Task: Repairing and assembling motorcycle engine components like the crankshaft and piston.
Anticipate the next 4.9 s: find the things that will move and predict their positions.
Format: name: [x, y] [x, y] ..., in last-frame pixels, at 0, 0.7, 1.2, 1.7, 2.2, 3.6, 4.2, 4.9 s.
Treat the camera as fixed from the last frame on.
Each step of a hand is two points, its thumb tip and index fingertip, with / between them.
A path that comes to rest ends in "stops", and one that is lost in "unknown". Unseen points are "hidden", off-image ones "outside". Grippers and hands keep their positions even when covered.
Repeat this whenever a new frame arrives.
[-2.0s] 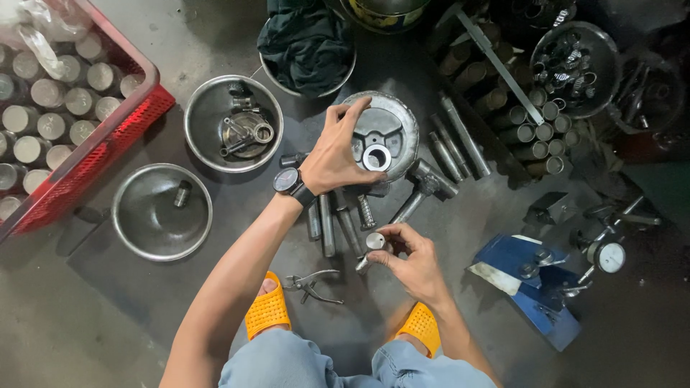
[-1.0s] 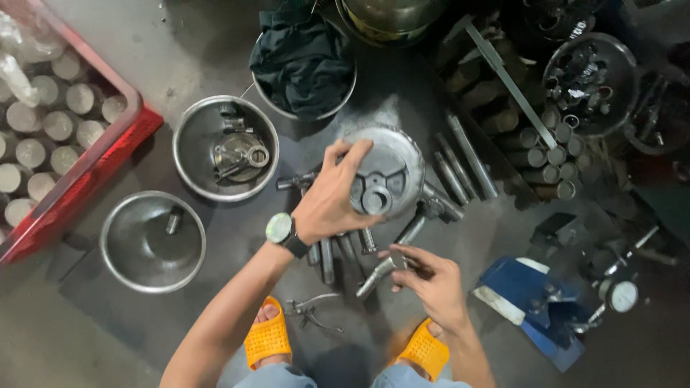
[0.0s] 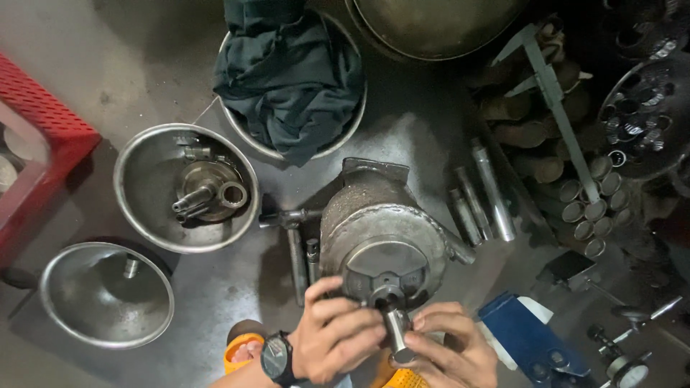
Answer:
cylindrical steel crank pin: [399, 335] [393, 319] [393, 317] [394, 317] [396, 317] [400, 321] [398, 319] [396, 317]
left hand: [380, 339]/[383, 325] [385, 328]/[381, 313] [387, 325]/[380, 308] [388, 323]/[379, 311] [383, 325]/[384, 311] [382, 317]/[388, 310] [380, 318]/[385, 309] [383, 324]/[379, 305]
right hand: [397, 364]/[406, 338] [392, 345]/[414, 324] [393, 339]/[414, 319] [394, 339]/[413, 319] [413, 334]/[419, 327] [417, 338]/[423, 332] [415, 336]/[419, 330] [410, 333]/[418, 323]

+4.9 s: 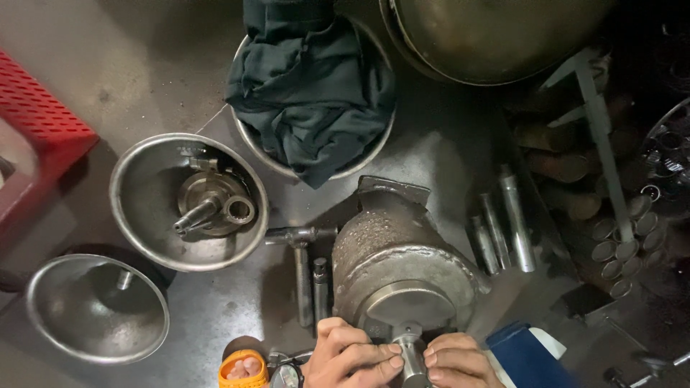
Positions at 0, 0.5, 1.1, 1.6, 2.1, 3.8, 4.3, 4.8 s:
round steel crankshaft half: [405, 313] [407, 311] [409, 310] [410, 314] [422, 345] [413, 348] [411, 340] [414, 333]
cylindrical steel crank pin: [412, 363] [413, 363] [414, 360] [413, 360] [419, 376] [424, 374] [424, 366] [424, 360]
steel-handled hammer: hidden hidden hidden outside [417, 295] outside outside outside
left hand: [400, 375]/[398, 355] [404, 382]/[397, 355] [397, 369]/[400, 350] [391, 367]/[410, 352] [405, 379]/[416, 379] [415, 382]/[430, 372] [418, 378]/[429, 360] [414, 376]/[428, 356]
right hand: [424, 377]/[434, 369] [419, 381]/[430, 366] [403, 379]/[433, 363] [448, 372]/[481, 363] [423, 285]/[425, 281] outside outside outside

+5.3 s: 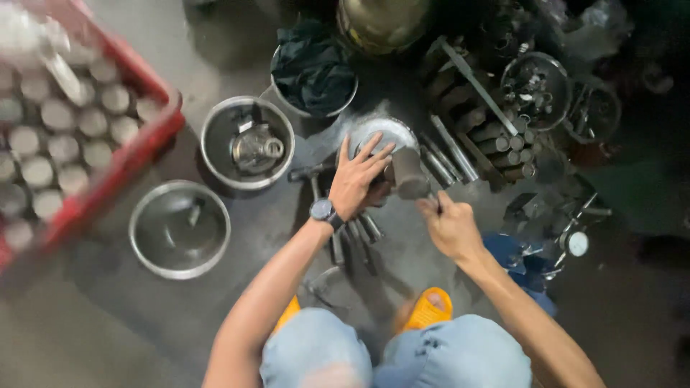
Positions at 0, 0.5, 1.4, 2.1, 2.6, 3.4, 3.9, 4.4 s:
cylindrical steel crank pin: [387, 176] [386, 180] [396, 159] [396, 159] [396, 159] [396, 159] [396, 159] hidden
steel-handled hammer: [425, 197] [418, 232] [406, 250] stops
dark green rag: [313, 71] [313, 71] [315, 73] [524, 75] [468, 180] [492, 215] [503, 217] [410, 184]
left hand: [384, 192]/[387, 169] [387, 195]/[388, 172] [313, 82]/[306, 65] outside [458, 118]/[453, 118] [497, 192]/[487, 170] [462, 224]/[463, 215] [352, 192]/[354, 184]
right hand: [425, 206]/[435, 211] [411, 224]/[421, 217] [439, 205]/[447, 186] [539, 185]/[581, 143] [497, 227]/[511, 202] [520, 238]/[515, 206] [523, 232]/[526, 218] [403, 173]/[418, 159]

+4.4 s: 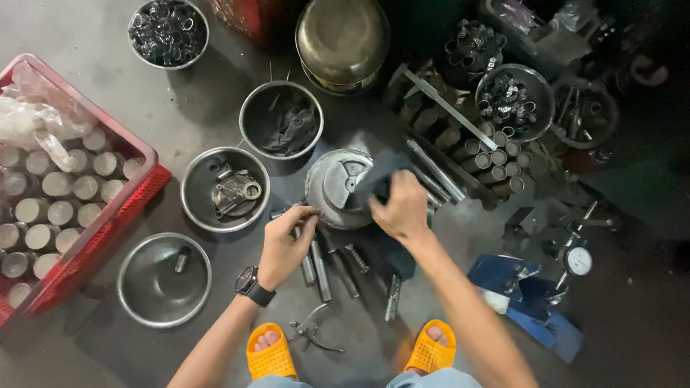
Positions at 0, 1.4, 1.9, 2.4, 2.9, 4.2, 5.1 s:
round steel crankshaft half: [345, 182] [338, 166] [352, 182] stops
cylindrical steel crank pin: hidden [361, 164] [374, 176] [368, 181] stops
dark green rag: [386, 205] [450, 230] [429, 218] [399, 222] [372, 216] [398, 217] [405, 222]
steel connecting rod: [237, 200] [237, 200] [237, 200] [237, 200] [237, 200] [336, 236] [357, 187]
left hand: [317, 220]/[318, 211] [313, 161]/[325, 134] [334, 172]/[334, 153] [337, 181]/[329, 161] [279, 195]/[268, 182] [343, 221]/[355, 224] [346, 200]/[367, 178]
right hand: [375, 194]/[389, 178] [517, 203]/[495, 193] [464, 198]/[453, 190] [412, 204]/[400, 207] [381, 201]/[380, 214] [356, 211]/[366, 204] [431, 194]/[417, 194]

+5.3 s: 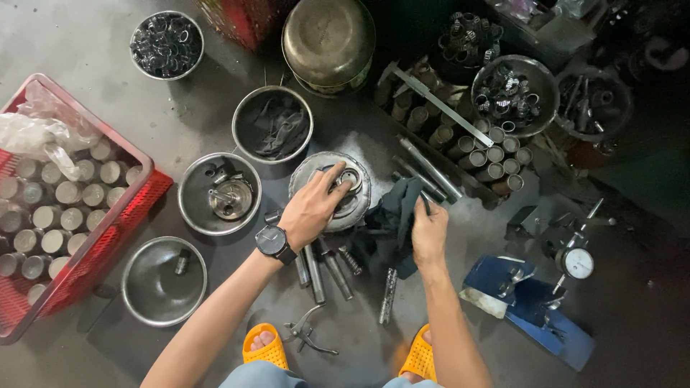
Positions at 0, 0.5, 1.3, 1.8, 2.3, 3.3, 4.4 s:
dark green rag: [389, 224] [386, 205] [374, 237] [373, 210] [379, 226] [339, 37] [264, 116]
steel connecting rod: [339, 189] [327, 203] [347, 218] [349, 230] [317, 225] [178, 227] [236, 192]
left hand: [329, 203]/[348, 180] [334, 212]/[331, 208] [338, 237]/[332, 234] [347, 241]/[353, 261] [322, 238]/[320, 224] [185, 235]/[184, 223] [191, 207]/[258, 195]
right hand: [416, 198]/[403, 198] [376, 210]/[389, 186] [366, 220]/[371, 201] [382, 180]/[387, 187] [385, 215]/[415, 186] outside [274, 171]/[273, 167]

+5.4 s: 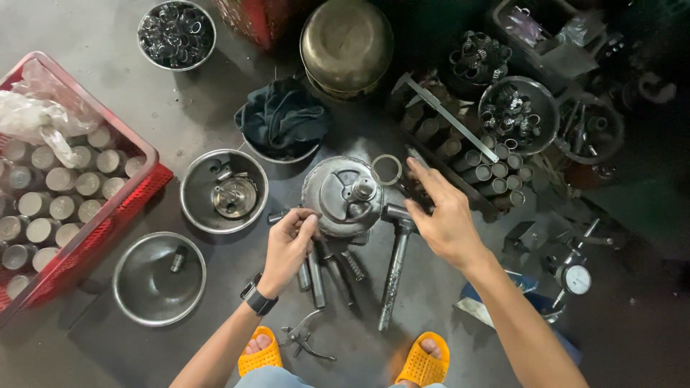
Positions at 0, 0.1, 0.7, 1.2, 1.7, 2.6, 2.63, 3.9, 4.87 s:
round steel crankshaft half: [348, 195] [348, 195] [350, 192] [349, 192] [348, 191] [356, 289] [361, 297] [241, 210] [223, 249]
cylindrical steel crank pin: [364, 189] [364, 189] [364, 189] [364, 189] [364, 189] [396, 241] [404, 244] [270, 197] [250, 237]
steel connecting rod: [405, 185] [404, 185] [386, 198] [381, 198] [380, 196] [352, 198] [352, 205] [219, 172] [249, 210]
left hand: [313, 219]/[319, 219] [313, 217]/[319, 216] [370, 211]/[369, 169] [369, 204]/[366, 171] [368, 209]/[358, 163] [312, 297]/[304, 288] [327, 305]/[312, 293] [156, 193]/[196, 176] [179, 234]/[188, 212]
right hand: [406, 202]/[410, 156] [405, 202]/[407, 160] [383, 203]/[382, 187] [382, 201]/[376, 182] [376, 196]/[379, 184] [622, 345]/[466, 251] [625, 337]/[464, 255] [138, 148]/[130, 122] [242, 331]/[193, 313]

